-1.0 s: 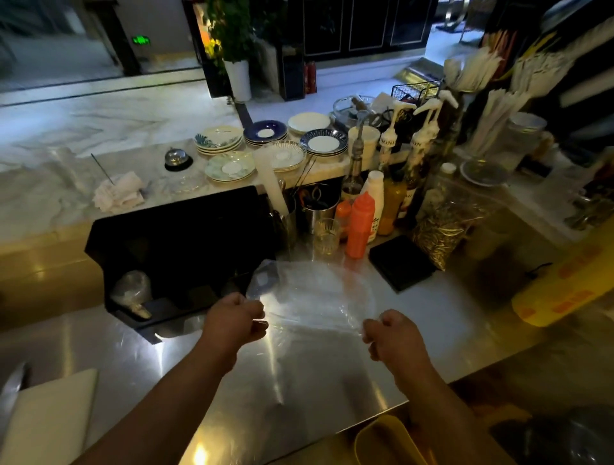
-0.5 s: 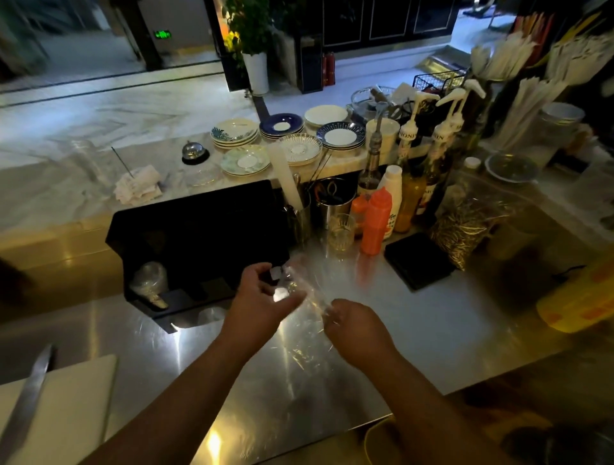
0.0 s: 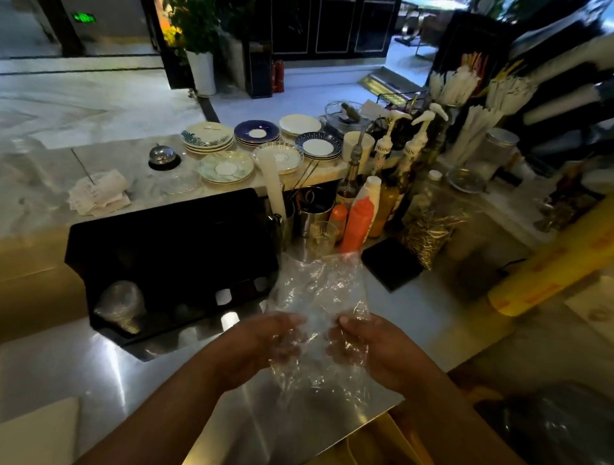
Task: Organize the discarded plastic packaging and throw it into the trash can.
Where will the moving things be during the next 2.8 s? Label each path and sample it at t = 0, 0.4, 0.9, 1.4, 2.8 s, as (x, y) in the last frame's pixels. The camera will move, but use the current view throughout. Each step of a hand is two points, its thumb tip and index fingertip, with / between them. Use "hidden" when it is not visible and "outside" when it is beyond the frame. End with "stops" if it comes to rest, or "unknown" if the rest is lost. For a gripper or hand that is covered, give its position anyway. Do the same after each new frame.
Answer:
clear plastic wrap: (319, 326) (336, 343) (383, 360) (422, 354) (465, 388)
left hand: (302, 319)/(306, 321) (315, 328)/(324, 323) (370, 349)/(387, 305) (429, 338)/(421, 338) (456, 372)/(462, 348)
right hand: (342, 320)/(331, 326) (377, 346)/(363, 338) (412, 375)/(404, 343) (449, 356)/(472, 326) (508, 382)/(492, 355)

